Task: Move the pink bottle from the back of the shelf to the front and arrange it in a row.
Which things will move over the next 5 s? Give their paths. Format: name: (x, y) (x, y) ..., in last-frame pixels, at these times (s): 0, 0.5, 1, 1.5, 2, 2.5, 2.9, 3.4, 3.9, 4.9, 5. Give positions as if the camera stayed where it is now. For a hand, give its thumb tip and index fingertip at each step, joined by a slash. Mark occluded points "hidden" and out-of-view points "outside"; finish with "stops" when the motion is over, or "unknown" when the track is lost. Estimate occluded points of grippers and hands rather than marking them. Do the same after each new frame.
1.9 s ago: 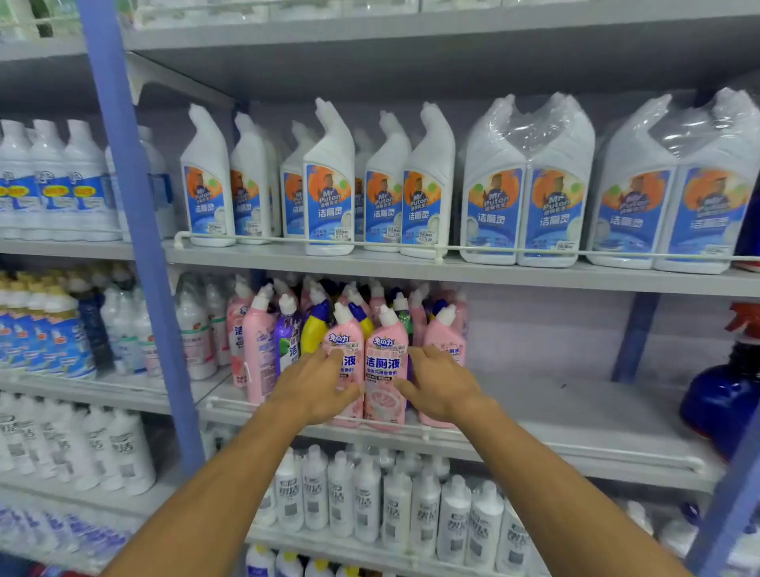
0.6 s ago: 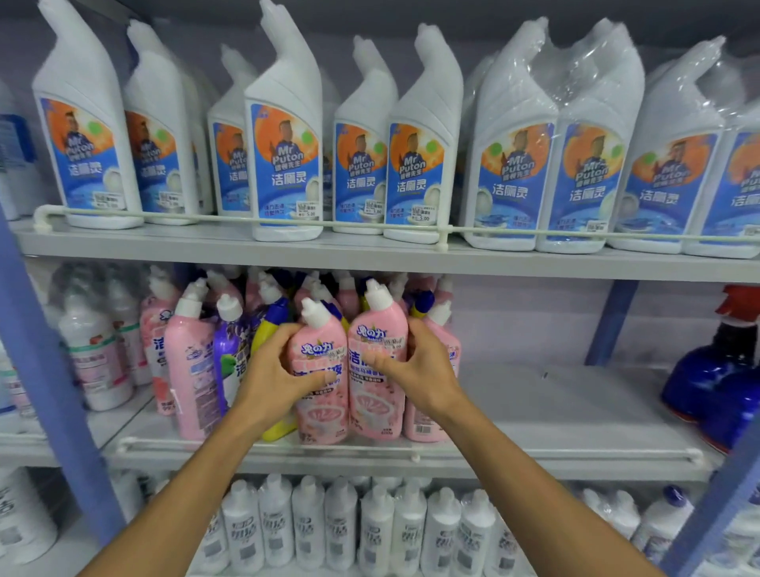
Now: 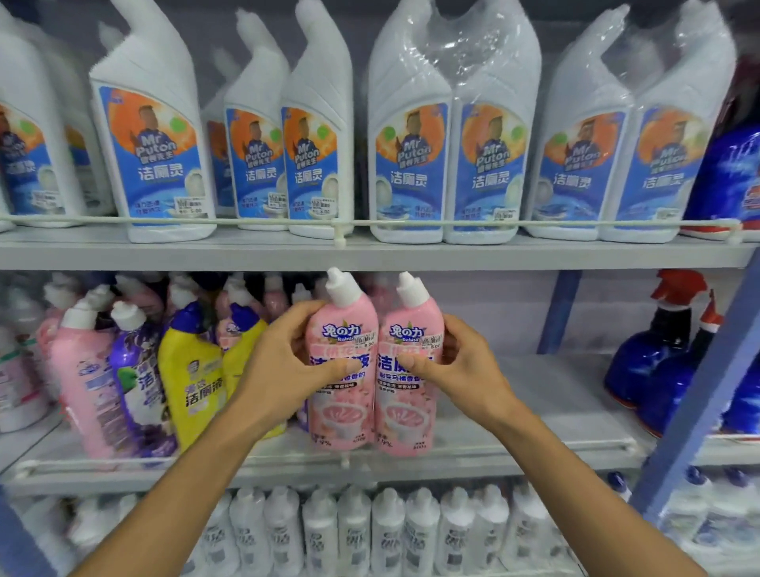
pink toilet cleaner bottle: (341, 369) (544, 358) (526, 362) (533, 353) (523, 325) (517, 314) (523, 311) (536, 303) stops
pink toilet cleaner bottle: (408, 371) (562, 363) (555, 368) (567, 364) (544, 332) (535, 322) (536, 320) (535, 314) stops
left hand: (366, 369)/(350, 314) (508, 360)/(491, 317) (489, 404)/(478, 371) (497, 404)/(486, 375) (498, 368)/(478, 349) (491, 353)/(475, 336) (491, 341)/(480, 332) (464, 372)/(443, 353) (318, 377)/(284, 354) (371, 353)/(350, 321) (372, 358)/(350, 324)
right hand: (410, 360)/(420, 330) (547, 348)/(550, 326) (537, 396)/(545, 372) (550, 400)/(558, 379) (531, 362)/(538, 344) (524, 345)/(529, 330) (532, 342)/(537, 336) (491, 367)/(495, 353) (373, 352)/(383, 326) (375, 312)/(382, 293) (382, 314)/(385, 298)

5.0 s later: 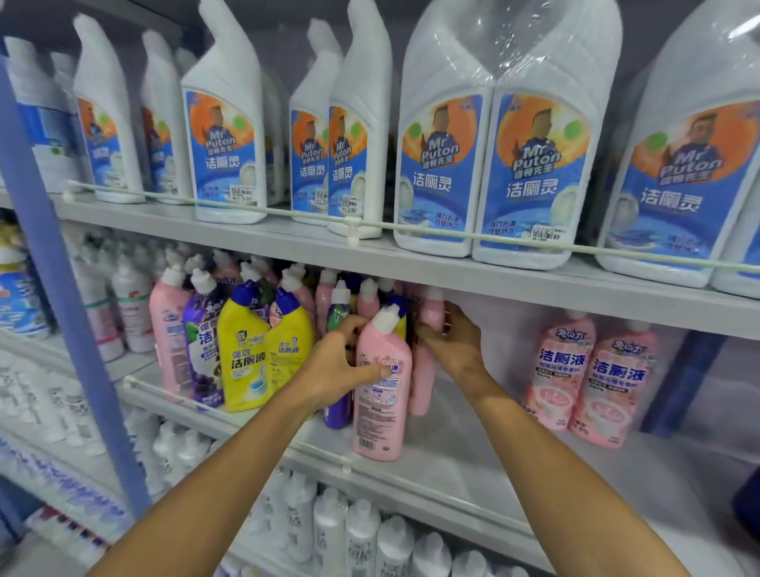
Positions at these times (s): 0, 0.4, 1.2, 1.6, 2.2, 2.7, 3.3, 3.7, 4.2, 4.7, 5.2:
pink toilet cleaner bottle: (382, 388) (390, 389) (504, 411) (498, 407) (505, 407) (504, 403) (502, 401) (514, 404) (566, 410) (561, 383) (563, 380)
pink toilet cleaner bottle: (425, 352) (461, 397) (568, 439) (562, 430) (559, 425) (571, 425) (572, 423) (584, 426) (642, 434) (622, 401) (622, 395)
left hand: (387, 371)/(375, 330) (403, 375)/(387, 337) (522, 392)/(489, 356) (518, 378)/(500, 345) (528, 383)/(520, 353) (520, 413)/(506, 352) (506, 419)/(491, 375) (515, 432)/(502, 398) (569, 454)/(542, 420) (563, 420)/(539, 393) (562, 417)/(541, 390)
right hand: (421, 329)/(430, 314) (471, 378)/(469, 351) (574, 422)/(578, 383) (571, 419)/(574, 381) (551, 413)/(563, 384) (579, 420)/(590, 386) (577, 418)/(588, 391) (576, 437)/(602, 412) (604, 463)/(635, 452) (589, 429)/(612, 422) (592, 427)/(616, 418)

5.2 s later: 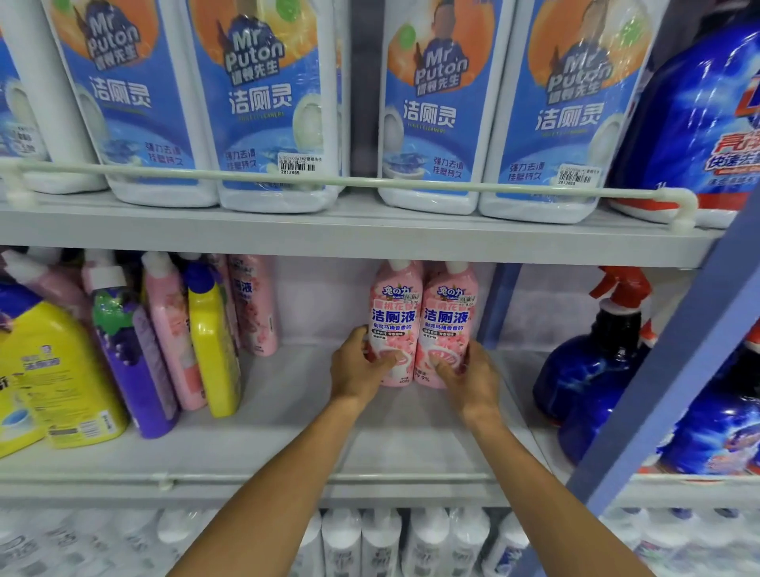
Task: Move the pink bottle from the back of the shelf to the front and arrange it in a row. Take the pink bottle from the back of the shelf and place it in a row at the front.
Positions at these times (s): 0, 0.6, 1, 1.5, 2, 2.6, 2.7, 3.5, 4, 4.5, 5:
pink toilet cleaner bottle: (394, 324) (376, 322) stops
pink toilet cleaner bottle: (175, 333) (175, 333) (175, 333) (175, 333) (173, 348) (172, 346) (171, 347) (205, 396) (219, 389) (365, 367) (386, 352)
pink toilet cleaner bottle: (253, 303) (253, 303) (253, 303) (253, 303) (249, 301) (255, 309) (258, 314) (279, 373) (295, 373) (428, 365) (446, 356)
left hand: (402, 358)/(383, 336) (359, 371)/(340, 354) (214, 350)/(193, 335) (196, 282)/(166, 274) (175, 258)/(163, 264) (148, 256)/(155, 268) (147, 261)/(151, 273) (205, 323)/(204, 298) (228, 367)/(226, 326) (368, 352)/(365, 315) (380, 383)/(373, 359)
right hand: (430, 359)/(449, 345) (414, 384)/(428, 386) (265, 349)/(298, 328) (227, 290)/(262, 269) (230, 255)/(246, 248) (239, 278)/(261, 258) (242, 283)/(264, 262) (267, 349)/(284, 311) (290, 375)/(301, 349) (438, 367)/(445, 344) (441, 382)/(459, 359)

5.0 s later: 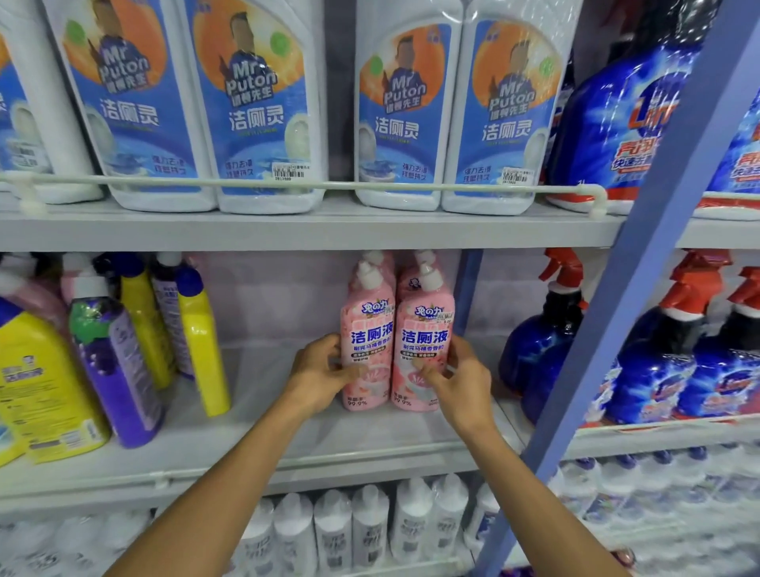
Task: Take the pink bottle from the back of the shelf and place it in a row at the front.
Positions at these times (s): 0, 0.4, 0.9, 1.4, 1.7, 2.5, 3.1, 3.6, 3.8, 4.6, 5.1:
pink toilet cleaner bottle: (367, 341) (363, 327) (374, 321) (381, 319) stops
pink toilet cleaner bottle: (422, 341) (419, 325) (423, 321) (430, 317) (429, 315) (429, 316) (427, 322) stops
left hand: (364, 371)/(355, 349) (357, 361)/(351, 337) (381, 352)/(371, 329) (390, 351)/(379, 329) (390, 350)/(376, 333) (390, 348)/(374, 331) (349, 378)/(318, 347) (176, 429)/(146, 390) (98, 431)/(64, 394) outside outside
right hand: (418, 365)/(433, 343) (417, 347)/(429, 326) (421, 341)/(431, 324) (425, 336)/(439, 319) (424, 336)/(438, 319) (427, 339)/(439, 323) (400, 369)/(423, 344) (231, 399)/(260, 359) (152, 397)/(180, 361) outside outside

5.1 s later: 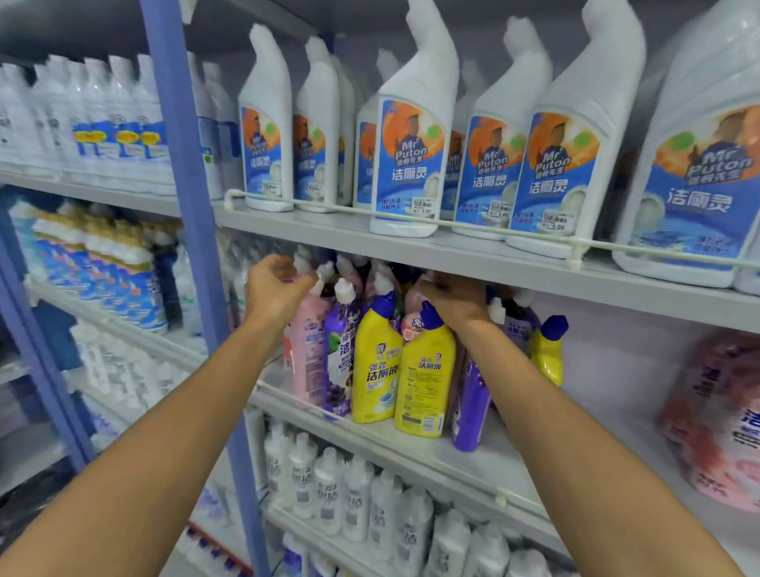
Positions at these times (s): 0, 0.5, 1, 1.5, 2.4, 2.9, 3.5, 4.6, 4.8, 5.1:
pink toilet cleaner bottle: (309, 345) (300, 340) (273, 328) (267, 410) (392, 443) (549, 433) (656, 446) (660, 437) (672, 436) (665, 433)
pink toilet cleaner bottle: hidden hidden (432, 309) (428, 370) (489, 437) (653, 465) (758, 477) outside outside outside
yellow bottle with blue cap: (425, 375) (425, 375) (425, 375) (379, 450) hidden hidden hidden hidden hidden hidden
left hand: (317, 276)/(296, 264) (317, 291)/(306, 280) (294, 271)/(284, 253) (273, 350)/(263, 332) (394, 344)/(389, 323) (558, 345)/(548, 322) (671, 377)/(658, 357) (690, 430)/(660, 375) (706, 438)/(663, 380) (682, 468)/(644, 412)
right hand: (416, 281)/(423, 291) (426, 289)/(431, 290) (439, 278)/(442, 278) (441, 295)/(452, 292) (523, 312)/(525, 311) (685, 350)/(680, 343) (732, 384)/(742, 370) outside (759, 466)/outside (759, 480)/outside

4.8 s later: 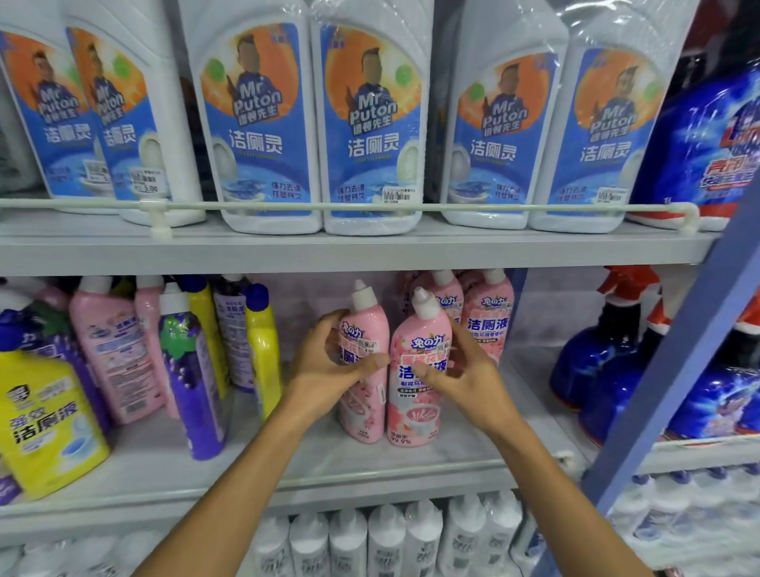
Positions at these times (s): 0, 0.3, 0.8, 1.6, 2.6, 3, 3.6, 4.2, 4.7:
pink toilet cleaner bottle: (362, 369) (367, 365) (427, 352) (438, 346) (443, 345) stops
pink toilet cleaner bottle: (418, 374) (424, 370) (487, 356) (497, 343) (500, 348) (471, 363) stops
pink toilet cleaner bottle: (115, 352) (115, 352) (115, 352) (115, 352) (115, 352) (115, 352) (115, 352) (127, 353) (136, 353)
purple bottle with grape label: (190, 375) (190, 375) (190, 375) (190, 375) (190, 375) (190, 375) (190, 375) (202, 387) (251, 427)
yellow bottle with blue cap: (264, 351) (264, 351) (264, 351) (264, 351) (264, 351) (264, 351) (264, 351) (277, 336) (322, 366)
left hand: (383, 362)/(355, 320) (380, 390)/(355, 351) (450, 371)/(413, 353) (462, 361)/(417, 353) (429, 379)/(405, 343) (291, 407)/(266, 369) (102, 338)/(76, 314) (109, 278)/(96, 270) (117, 290)/(113, 279)
right hand: (415, 370)/(431, 327) (422, 378)/(436, 354) (487, 365)/(500, 336) (483, 361)/(499, 335) (484, 373)/(504, 347) (349, 386)/(379, 354) (157, 322)/(179, 291) (132, 271)/(145, 275) (150, 298)/(156, 295)

